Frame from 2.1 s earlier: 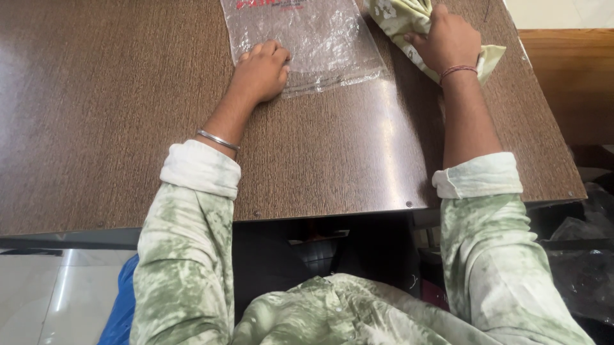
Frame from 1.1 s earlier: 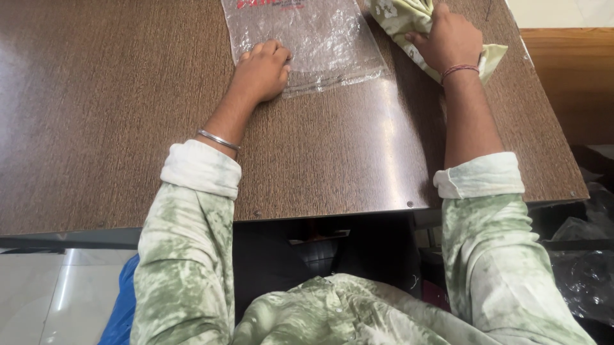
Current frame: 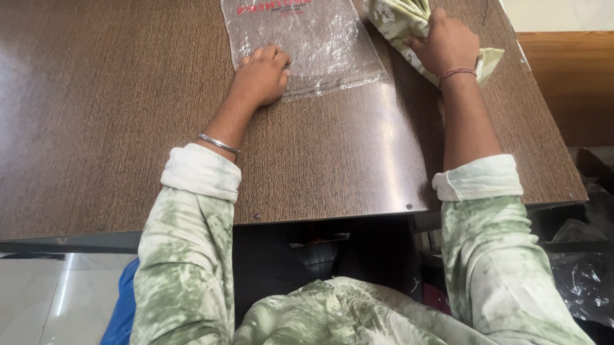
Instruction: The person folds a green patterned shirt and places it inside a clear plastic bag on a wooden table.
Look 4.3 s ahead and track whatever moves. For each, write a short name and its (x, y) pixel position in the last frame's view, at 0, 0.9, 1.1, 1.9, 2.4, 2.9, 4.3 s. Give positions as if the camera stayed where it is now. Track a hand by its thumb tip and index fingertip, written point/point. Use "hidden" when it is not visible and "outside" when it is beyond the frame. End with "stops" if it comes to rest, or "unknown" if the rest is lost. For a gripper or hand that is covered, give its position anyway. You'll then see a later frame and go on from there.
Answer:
green patterned folded shirt: (415, 31) (415, 32) (414, 32) (414, 32) (419, 35) (401, 32) (350, 60)
clear plastic bag: (302, 43) (302, 44) (303, 45) (302, 45) (272, 35) (223, 41) (322, 27)
left hand: (285, 72)/(285, 60) (285, 73)/(286, 61) (285, 72)/(286, 61) (285, 72)/(286, 60) (280, 70)/(273, 59) (254, 50)/(250, 49) (337, 61)/(344, 41)
right hand: (406, 39)/(436, 27) (405, 40)/(436, 27) (404, 40)/(435, 28) (406, 40)/(436, 27) (406, 43)/(434, 23) (386, 28)/(403, 15) (374, 11)/(349, 21)

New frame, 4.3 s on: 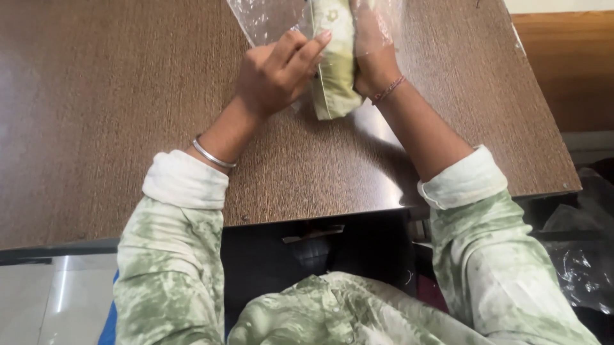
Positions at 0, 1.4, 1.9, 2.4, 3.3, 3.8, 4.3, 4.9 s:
green patterned folded shirt: (335, 53) (341, 43) (356, 56) (333, 46) (324, 50) (324, 47) (323, 39) (325, 37)
clear plastic bag: (302, 19) (332, 20) (317, 32) (325, 41) (325, 48) (326, 47) stops
left hand: (320, 56)/(326, 34) (295, 55)/(304, 12) (279, 56)/(296, 30) (276, 53)/(281, 25) (257, 69)/(251, 56) (259, 69)/(253, 64) (257, 68)/(252, 48) (269, 67)/(255, 45)
right hand: (357, 0)/(332, 11) (388, 3)/outside (357, 26)/(359, 23) (354, 24)/(368, 16) (348, 94)/(353, 51) (347, 78)/(350, 15) (323, 81)/(310, 52) (334, 61)/(314, 41)

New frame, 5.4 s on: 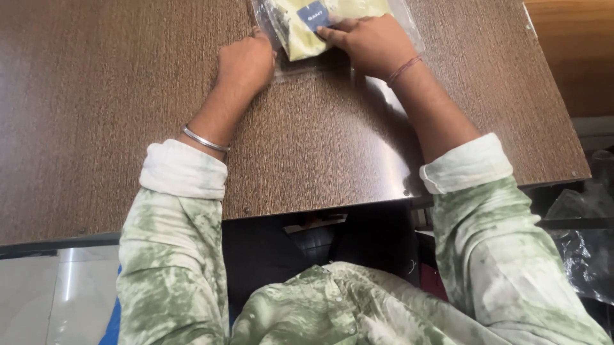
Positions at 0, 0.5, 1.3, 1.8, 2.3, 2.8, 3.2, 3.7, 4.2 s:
green patterned folded shirt: (324, 21) (317, 23) (322, 26) (318, 17) (314, 19) (314, 20) (315, 13) (316, 15) (314, 19)
clear plastic bag: (328, 29) (321, 37) (320, 43) (319, 38) (320, 40) (320, 38) (320, 34) (320, 37) (320, 40)
left hand: (266, 52)/(252, 36) (270, 54)/(251, 31) (266, 48)/(269, 18) (263, 54)/(267, 20) (263, 54)/(265, 25) stops
right hand: (346, 66)/(318, 29) (333, 39)/(320, 14) (323, 46)/(330, 34) (324, 49)/(335, 24) (335, 41)/(347, 22) (319, 52)/(328, 16) (325, 46)/(343, 27) (335, 39)/(354, 19) (343, 38)/(362, 19)

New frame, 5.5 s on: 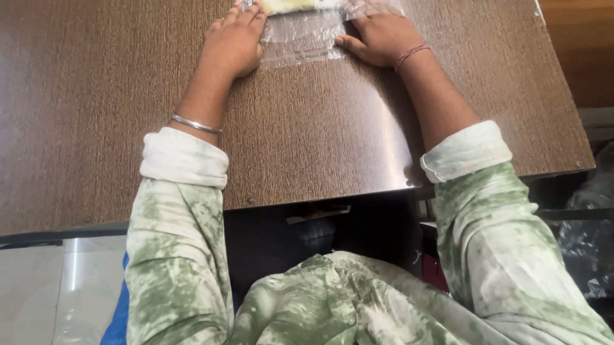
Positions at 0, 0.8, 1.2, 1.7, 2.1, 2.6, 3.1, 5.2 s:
left hand: (252, 44)/(261, 9) (251, 43)/(262, 10) (253, 41)/(265, 5) (252, 46)/(257, 18) (250, 43)/(243, 20) (233, 30)/(242, 12) (242, 28)/(242, 24) unknown
right hand: (338, 40)/(353, 12) outside/(379, 2) outside/(408, 0) (396, 5)/(395, 7) (412, 15)/(399, 13) (408, 18)/(405, 8) (401, 13)/(394, 6) unknown

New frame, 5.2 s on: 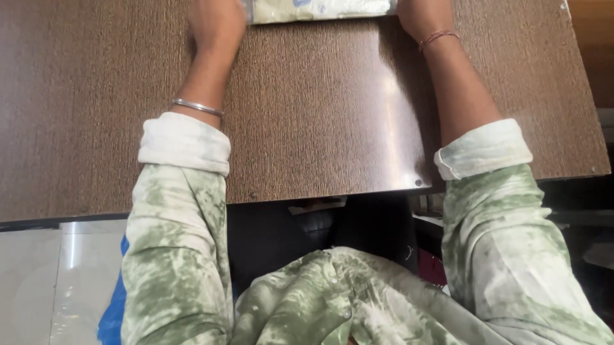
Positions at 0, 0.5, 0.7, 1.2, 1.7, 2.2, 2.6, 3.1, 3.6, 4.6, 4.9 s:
green patterned folded shirt: hidden (324, 13) (327, 9) (344, 17) (341, 6) (337, 3) (343, 2) (346, 3) (347, 3) (377, 37) (373, 38)
clear plastic bag: hidden (324, 13) (327, 9) (340, 19) (344, 8) (339, 3) (343, 2) (344, 3) (345, 3) (377, 37) (371, 38)

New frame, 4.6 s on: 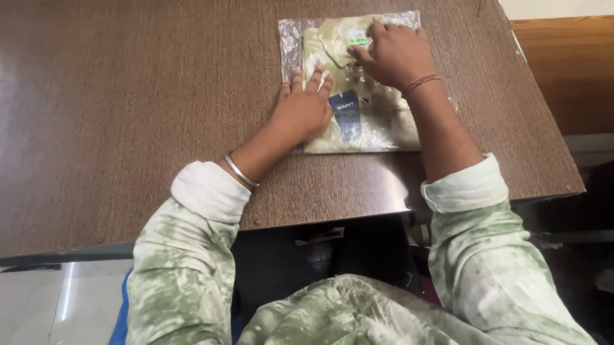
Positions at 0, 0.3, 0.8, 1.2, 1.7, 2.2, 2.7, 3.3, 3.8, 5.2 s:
green patterned folded shirt: (357, 86) (354, 87) (350, 88) (348, 89) (344, 86) (351, 90) (356, 90) stops
clear plastic bag: (357, 86) (352, 87) (348, 88) (346, 89) (341, 86) (349, 90) (354, 90) stops
left hand: (325, 104)/(326, 73) (324, 107)/(324, 76) (324, 108)/(323, 76) (319, 106)/(320, 76) (393, 67)/(396, 37) (339, 32)/(318, 15) (345, 35)/(319, 22) (353, 44)/(325, 21) (352, 47)/(324, 25) unknown
right hand: (351, 50)/(373, 39) (358, 29)/outside (363, 37)/(371, 9) (359, 39)/(366, 19) (364, 50)/(368, 22) (365, 39)/(371, 16) (364, 43)/(372, 24) (370, 41)/(374, 22) (367, 45)/(373, 25) (366, 49)/(371, 28)

